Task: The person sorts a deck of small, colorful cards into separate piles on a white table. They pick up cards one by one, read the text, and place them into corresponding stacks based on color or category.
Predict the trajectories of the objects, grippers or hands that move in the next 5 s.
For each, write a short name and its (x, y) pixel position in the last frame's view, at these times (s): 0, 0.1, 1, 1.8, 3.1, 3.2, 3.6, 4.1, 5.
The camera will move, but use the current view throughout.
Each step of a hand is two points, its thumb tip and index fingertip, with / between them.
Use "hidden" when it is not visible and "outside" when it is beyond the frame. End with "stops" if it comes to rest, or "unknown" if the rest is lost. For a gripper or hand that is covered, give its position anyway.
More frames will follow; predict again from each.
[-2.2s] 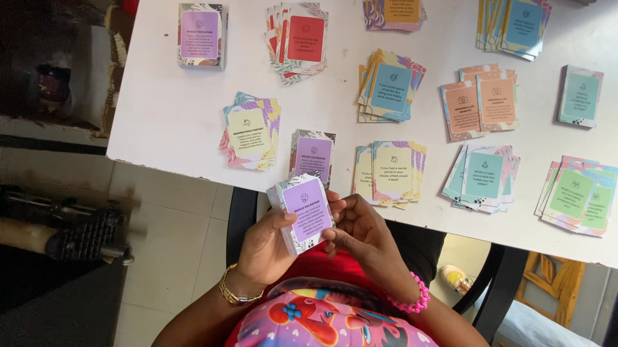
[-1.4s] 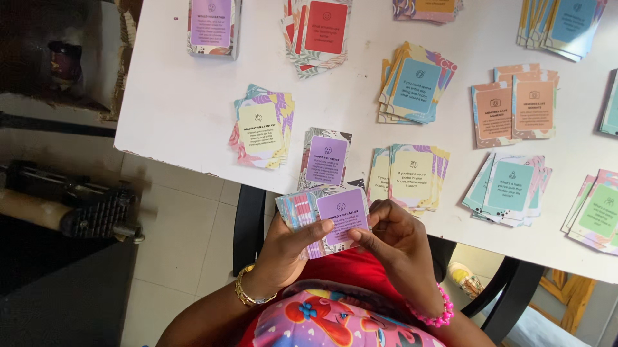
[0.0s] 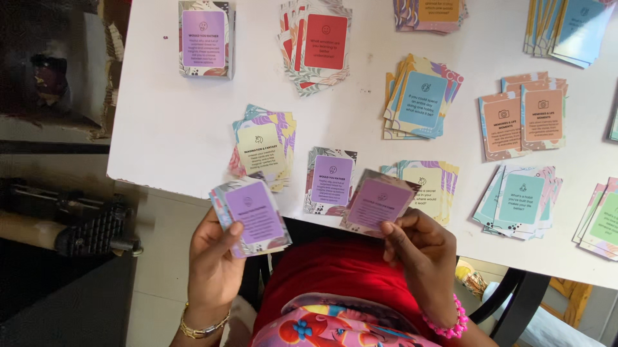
deck of mixed colorful cards: (248, 218) (232, 209) (259, 175) (222, 167) (266, 205) (262, 206) (263, 137) (307, 142) (303, 149)
purple Would You Rather card: (379, 204) (389, 195) (397, 184) (346, 191) (327, 156) (329, 156) (325, 152) stops
purple Would You Rather card: (254, 215) (235, 206) (256, 191) (221, 182) (279, 218) (273, 219) (276, 132) (341, 138) (339, 147)
left hand: (239, 231)/(242, 209) (218, 220)/(227, 191) (242, 182)/(290, 151) (201, 175)/(253, 150) (262, 212)/(289, 161) (251, 216)/(275, 172) (256, 148)/(249, 112) (325, 149)/(316, 114) (317, 159)/(311, 129)
right hand: (385, 227)/(389, 235) (388, 222)/(386, 228) (394, 211)/(387, 219) (357, 220)/(353, 228) (344, 182)/(340, 190) (345, 183)/(344, 194) (351, 175)/(358, 187) (355, 149)/(364, 152) (359, 156)/(364, 165)

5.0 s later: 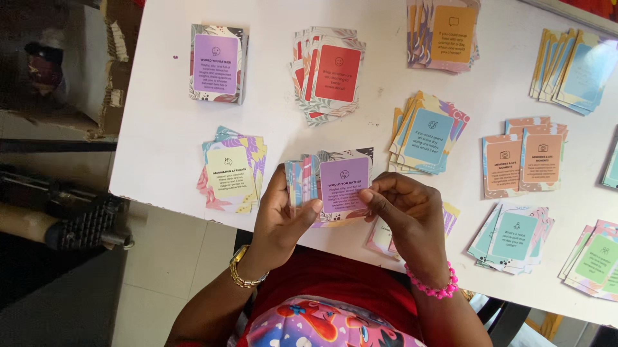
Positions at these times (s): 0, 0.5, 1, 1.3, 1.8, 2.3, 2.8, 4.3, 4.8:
deck of mixed colorful cards: (311, 189) (307, 193) (306, 183) (276, 172) (267, 168) (268, 169) (271, 171) (531, 206) (509, 186)
purple Would You Rather card: (345, 185) (349, 181) (392, 167) (365, 187) (336, 193) (335, 189) (334, 189) (367, 186) (367, 186)
peach Memories card: hidden hidden (316, 179) (284, 166) (274, 162) (274, 163) (278, 165) (563, 207) (546, 184)
left hand: (324, 201)/(319, 169) (318, 201)/(311, 171) (294, 198)/(288, 163) (265, 187)/(252, 156) (262, 187)/(240, 150) (262, 187)/(242, 151) (266, 190)/(244, 153) (546, 222)/(526, 180) (525, 198)/(495, 151)
right hand: (362, 192)/(366, 200) (364, 191)/(370, 192) (399, 182)/(400, 183) (375, 201)/(396, 179) (348, 211)/(363, 186) (333, 208)/(358, 184) (329, 209)/(355, 188) (556, 225)/(559, 212) (540, 202)/(549, 196)

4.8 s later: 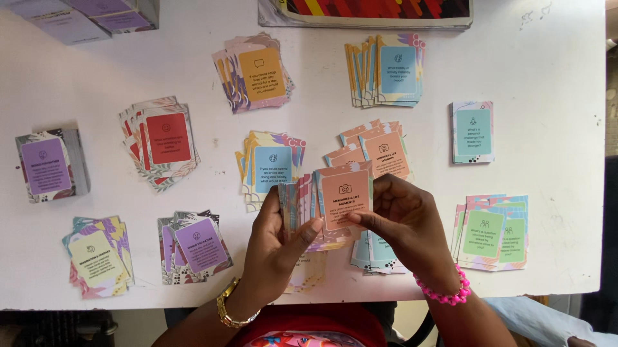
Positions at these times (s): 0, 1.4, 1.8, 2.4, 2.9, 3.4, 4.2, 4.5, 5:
deck of mixed colorful cards: (315, 210) (306, 199) (306, 195) (306, 194) (310, 195) (320, 209) stops
peach Memories card: (346, 199) (424, 138) (390, 144) (383, 149) stops
peach Memories card: hidden (318, 191) (318, 188) (319, 188) (323, 190) (342, 200) (393, 171) (399, 163) (443, 139)
left hand: (318, 222)/(305, 178) (303, 210)/(285, 171) (303, 208)/(285, 170) (303, 207)/(287, 169) (306, 208)/(290, 168) (324, 216)/(314, 178) (315, 217)/(308, 177) stops
right hand: (350, 216)/(361, 207) (435, 161)/(443, 143) (407, 162)/(436, 139) (399, 168)/(421, 145) (395, 168)/(416, 147) (354, 219)/(369, 212) (392, 187)/(394, 194) (397, 180)/(392, 182) (434, 158)/(432, 170)

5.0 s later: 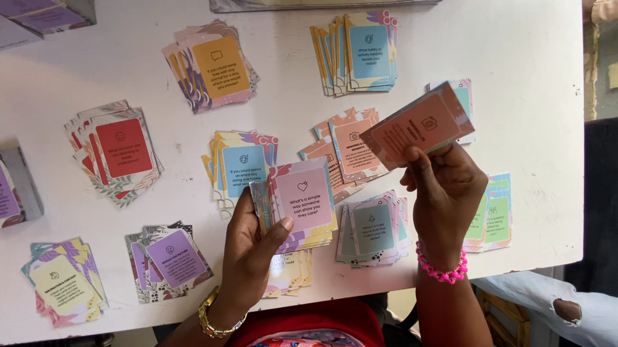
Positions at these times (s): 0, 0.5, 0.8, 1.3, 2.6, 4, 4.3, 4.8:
deck of mixed colorful cards: (297, 206) (301, 211) (300, 212) (298, 212) (208, 197) (429, 246) (415, 200) (402, 165)
peach Memories card: (418, 127) (360, 144) (362, 142) (360, 143) (354, 139) stops
left hand: (289, 220)/(278, 175) (294, 224)/(289, 186) (291, 225)/(287, 186) (289, 226)/(285, 185) (202, 229)/(190, 188) (425, 262)/(410, 211) (414, 220)/(389, 174) (406, 183)/(376, 146)
right hand: (411, 147)/(410, 158) (363, 162)/(382, 149) (364, 165)/(390, 130) (362, 168)/(393, 124) (575, 208)/(528, 192) (504, 242)/(482, 247) (498, 199)/(509, 180) (444, 157)/(472, 82)

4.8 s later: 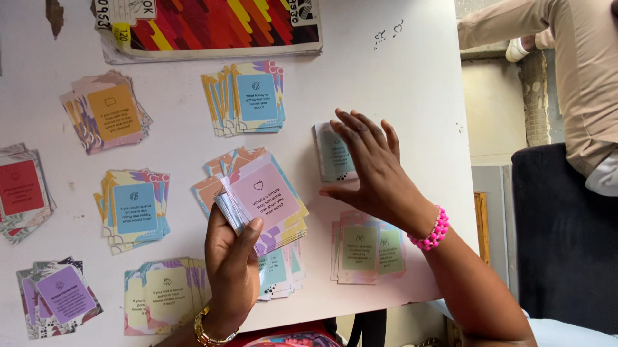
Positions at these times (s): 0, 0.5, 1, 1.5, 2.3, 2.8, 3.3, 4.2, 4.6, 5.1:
deck of mixed colorful cards: (263, 203) (265, 202) (268, 205) (265, 207) (262, 204) (285, 208) (278, 203) (271, 199) (264, 197) (263, 197)
stack of teal challenge cards: (335, 151) (338, 161) (336, 161) (336, 161) (338, 162) (344, 185) (319, 214) (292, 219) (288, 212) (297, 210)
teal challenge card: hidden hidden hidden hidden hidden hidden (322, 211) (329, 194) (353, 169) (369, 163)
teal challenge card: hidden hidden hidden hidden hidden hidden hidden hidden (319, 184) (305, 203)
left hand: (258, 222)/(243, 185) (261, 216)/(245, 181) (262, 220)/(246, 183) (259, 224)/(245, 184) (258, 221)/(242, 183) (275, 223)/(288, 215) (296, 232)/(299, 217) (293, 231)/(289, 208) (285, 226)/(283, 228) (286, 227)/(285, 214)
right hand: (321, 193)/(332, 126) (324, 196)/(333, 135) (365, 144)/(372, 98) (366, 133)/(390, 107) (334, 189)/(352, 158) (349, 180)/(351, 193) (325, 217)/(339, 202) (337, 194)/(335, 190) (357, 172)/(373, 123) (376, 164)/(403, 124)

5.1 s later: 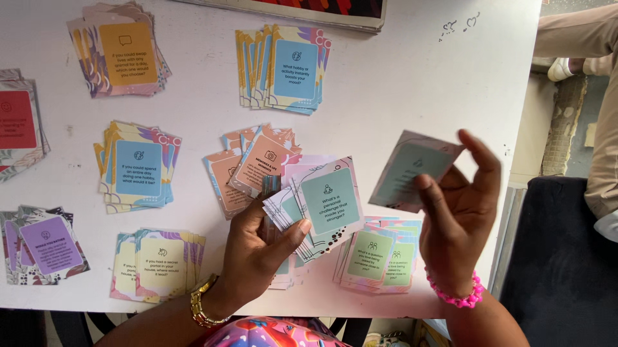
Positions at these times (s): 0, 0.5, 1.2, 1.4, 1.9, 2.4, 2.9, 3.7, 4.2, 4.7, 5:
deck of mixed colorful cards: (286, 185) (288, 186) (295, 185) (292, 183) (286, 179) (285, 182) (287, 182) (289, 183) (274, 185) stops
stack of teal challenge cards: (320, 207) (321, 210) (318, 215) (313, 213) (317, 206) (307, 208) (315, 209) (315, 211) (316, 204) stops
teal challenge card: (413, 173) (385, 178) hidden hidden hidden hidden hidden hidden hidden hidden hidden
teal challenge card: (330, 201) (332, 204) (350, 204) (367, 188) (381, 180) hidden hidden hidden hidden hidden hidden
teal challenge card: hidden hidden hidden (329, 205) (329, 201) (364, 189) (402, 171) hidden hidden hidden hidden
teal challenge card: hidden hidden hidden hidden hidden (314, 204) (320, 208) (351, 198) (422, 156) (411, 160) (390, 171)
left hand: (306, 224)/(305, 208) (308, 227)/(306, 215) (314, 228)/(312, 205) (309, 227)/(307, 214) (303, 221)/(304, 204) (308, 222)/(308, 199) (308, 224)/(312, 205) (311, 222)/(309, 224) (300, 216)/(265, 241) (297, 216)/(262, 240) (296, 216)/(257, 241)
right hand: (423, 178)/(464, 138) (375, 199)/(386, 174) (363, 209)/(366, 210) (378, 193)/(375, 199) (394, 179)/(400, 151) (368, 197)/(383, 197) (411, 178)/(430, 138) (365, 199)/(368, 213) (435, 162)/(452, 172) (423, 163)/(431, 151) (402, 171)/(435, 112)

